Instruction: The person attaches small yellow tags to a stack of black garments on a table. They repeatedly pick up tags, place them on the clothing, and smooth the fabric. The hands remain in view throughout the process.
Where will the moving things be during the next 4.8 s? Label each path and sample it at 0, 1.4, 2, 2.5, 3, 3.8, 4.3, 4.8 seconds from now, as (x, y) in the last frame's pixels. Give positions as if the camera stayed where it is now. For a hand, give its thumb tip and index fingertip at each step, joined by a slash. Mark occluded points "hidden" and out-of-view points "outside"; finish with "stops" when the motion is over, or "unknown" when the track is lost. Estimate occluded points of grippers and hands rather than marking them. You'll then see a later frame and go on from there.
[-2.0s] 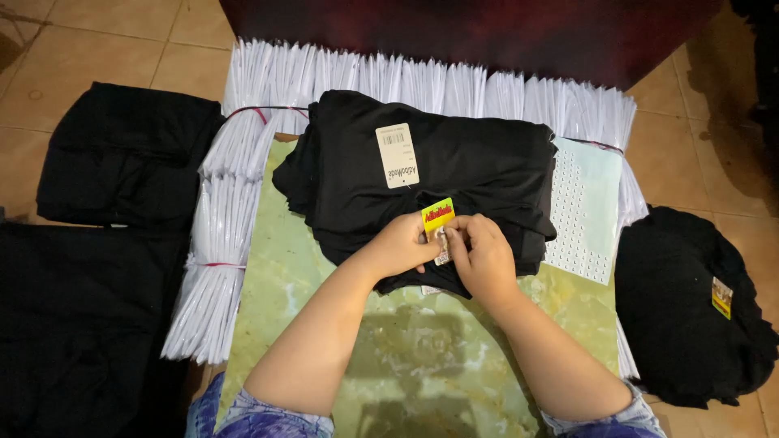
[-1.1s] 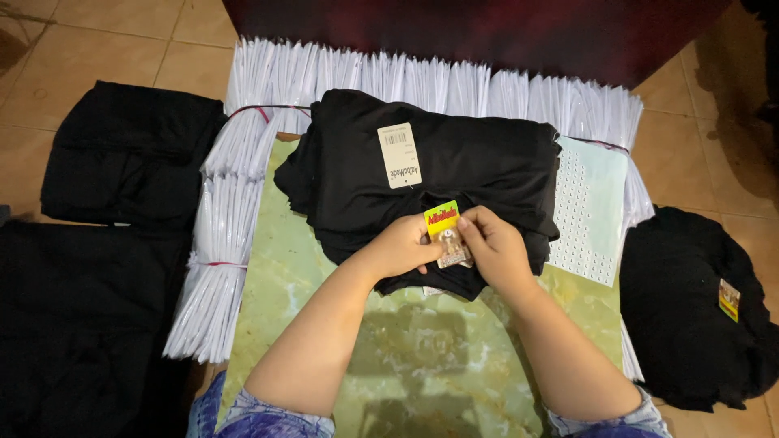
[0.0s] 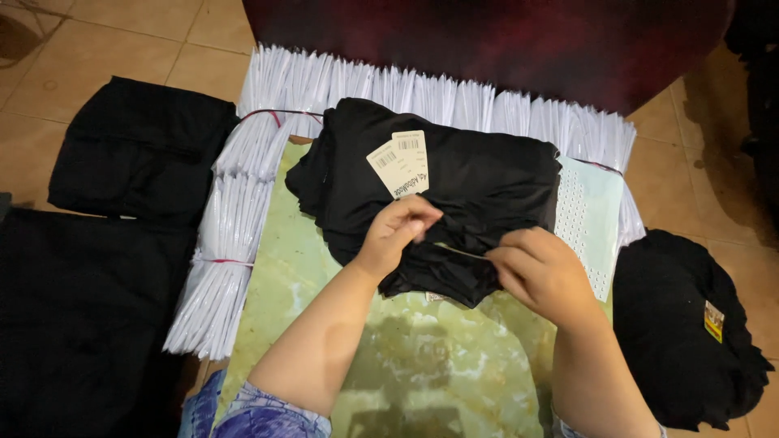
yellow hang tag with barcode back: (464, 252) (443, 255) (444, 253) (443, 254) (444, 255) (445, 254) (447, 248) (449, 248)
left hand: (423, 223)/(439, 212) (445, 262)/(450, 248) (446, 264)/(452, 250) (447, 265)/(453, 251) stops
right hand: (494, 260)/(489, 257) (586, 247)/(593, 240) (586, 245)/(593, 241) (585, 245)/(592, 242) (584, 245)/(592, 240) (607, 244)/(606, 240) (464, 249)/(463, 248) (458, 245)/(456, 245)

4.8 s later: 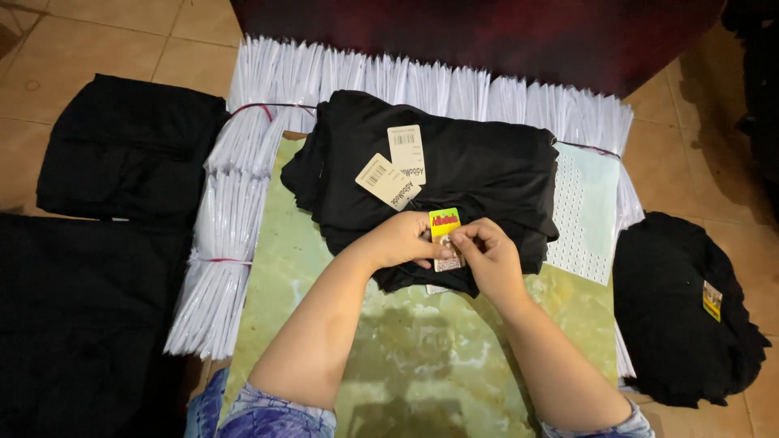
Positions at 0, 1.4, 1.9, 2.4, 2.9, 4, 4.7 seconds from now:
yellow hang tag with barcode back: (446, 238) (446, 239) (446, 241) (455, 188) (455, 181) (450, 204) (436, 269)
black garment: (463, 249) (463, 249) (463, 249) (463, 249) (458, 250) (474, 236) (469, 234)
left hand: (449, 256)/(454, 238) (449, 255)/(453, 239) (447, 254)/(456, 236) (420, 223)/(445, 186) (411, 218)/(429, 177) (432, 244)/(416, 220) (423, 230)/(392, 219)
right hand: (455, 235)/(452, 235) (454, 236)/(477, 218) (469, 228)/(479, 217) (479, 273)/(483, 249) (475, 292)/(468, 252) (500, 223)/(503, 217) (504, 221)/(509, 216)

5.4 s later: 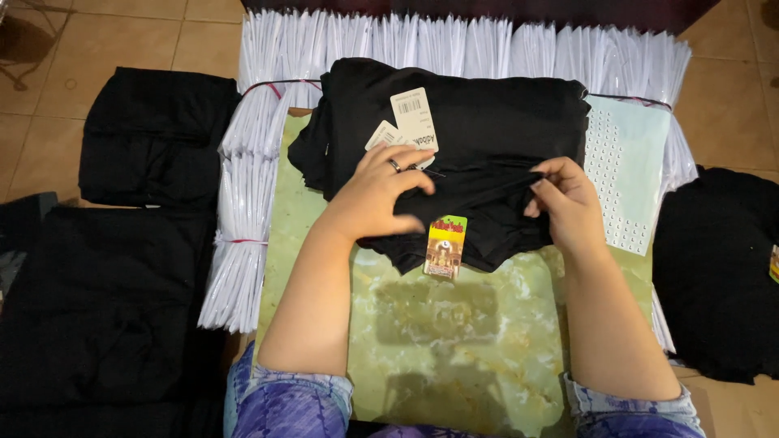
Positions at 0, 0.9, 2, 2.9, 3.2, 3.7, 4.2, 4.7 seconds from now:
yellow hang tag with barcode back: (444, 247) (455, 208) (449, 98) stops
black garment: (477, 201) (459, 196) (477, 187) (452, 137) (448, 132) (454, 131) (461, 138) (461, 138)
left hand: (424, 234)/(428, 191) (420, 170)/(432, 163) (422, 238)/(407, 188) (373, 140)/(383, 139) (369, 134)/(381, 123) (423, 160)/(412, 116) (426, 159)/(412, 117) (442, 181)/(432, 215)
right hand: (535, 182)/(537, 175) (470, 218)/(463, 213) (543, 169)/(537, 158) (538, 127)/(522, 121) (517, 142)/(507, 129) (502, 144)/(508, 113) (470, 179)/(492, 119) (483, 231)/(482, 191)

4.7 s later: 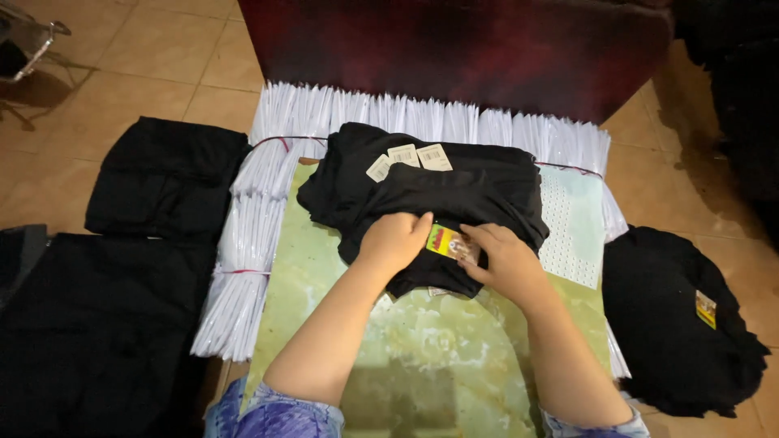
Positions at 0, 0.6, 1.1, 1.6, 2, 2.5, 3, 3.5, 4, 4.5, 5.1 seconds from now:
left hand: (432, 218)/(422, 247) (442, 240)/(442, 231) (442, 253)/(443, 230) (443, 254)/(445, 233) (444, 254)/(446, 233) (444, 256)/(445, 233) (443, 254)/(445, 231) (446, 257)/(450, 233) (446, 256)/(453, 230) (447, 257)/(452, 228) (448, 254)/(454, 224)
right hand: (464, 264)/(463, 230) (566, 212)/(568, 206) (568, 232)/(568, 226) (569, 232)/(570, 227) (571, 230)/(573, 224) (573, 229)/(576, 221) (575, 222)/(574, 220) (454, 244)/(454, 241) (450, 244)/(449, 240) (448, 244)/(449, 241) (451, 242)/(473, 216)

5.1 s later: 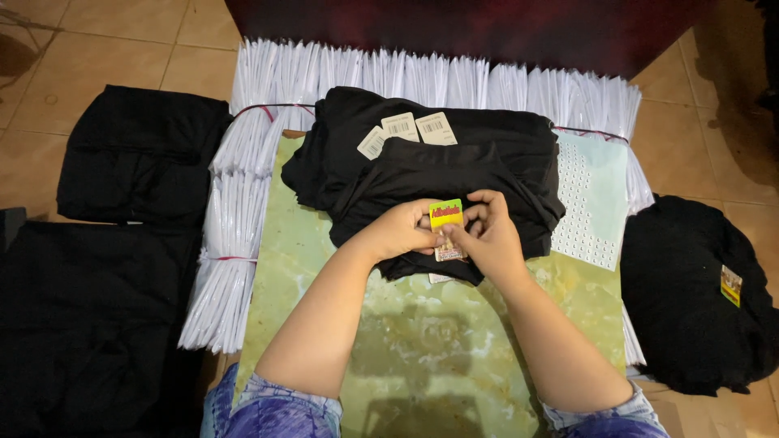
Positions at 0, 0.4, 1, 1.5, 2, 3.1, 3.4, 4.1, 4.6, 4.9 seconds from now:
yellow hang tag with barcode back: (448, 229) (433, 213) (452, 157) (469, 141) stops
yellow hang tag with barcode back: hidden (457, 248) (457, 248) (457, 248) (457, 248) (457, 248) (450, 245) (457, 215) (441, 229) (444, 235)
black garment: (465, 225) (467, 227) (478, 201) (459, 188) (446, 171) (461, 170) stops
left hand: (445, 242)/(453, 207) (421, 197)/(432, 202) (432, 222)/(463, 200) (396, 204)/(411, 178) (383, 161)/(376, 163) (439, 203)/(442, 163) (434, 201)/(444, 169) (439, 210)/(428, 209) (429, 207)/(425, 214) (433, 213)/(423, 226)
right hand: (448, 229)/(474, 199) (487, 244)/(485, 226) (523, 195)/(518, 186) (528, 188)/(511, 184) (522, 187)/(507, 174) (501, 196)/(510, 161) (456, 258)/(458, 227) (474, 212)/(464, 211) (441, 241)/(444, 239) (566, 204)/(564, 190)

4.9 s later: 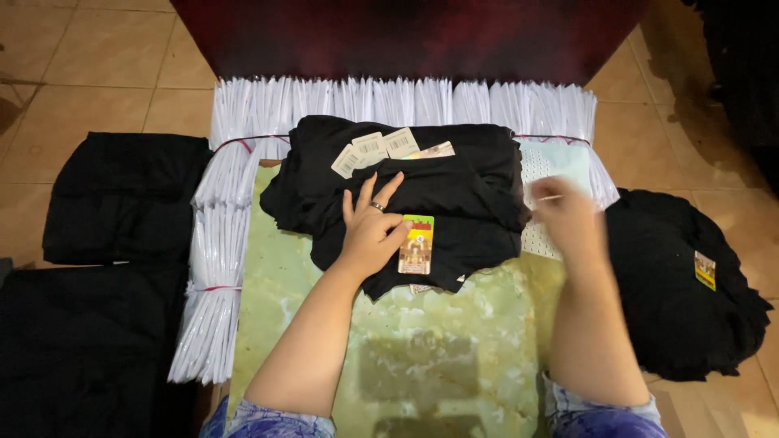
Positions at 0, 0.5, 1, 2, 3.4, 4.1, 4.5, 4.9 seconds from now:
right hand: (537, 204)/(535, 190) (556, 212)/(557, 204) (555, 212)/(561, 202) (471, 225)/(474, 230) (434, 235)/(457, 219) (429, 239)/(446, 212) (432, 238)/(445, 212) (443, 260)/(442, 247)

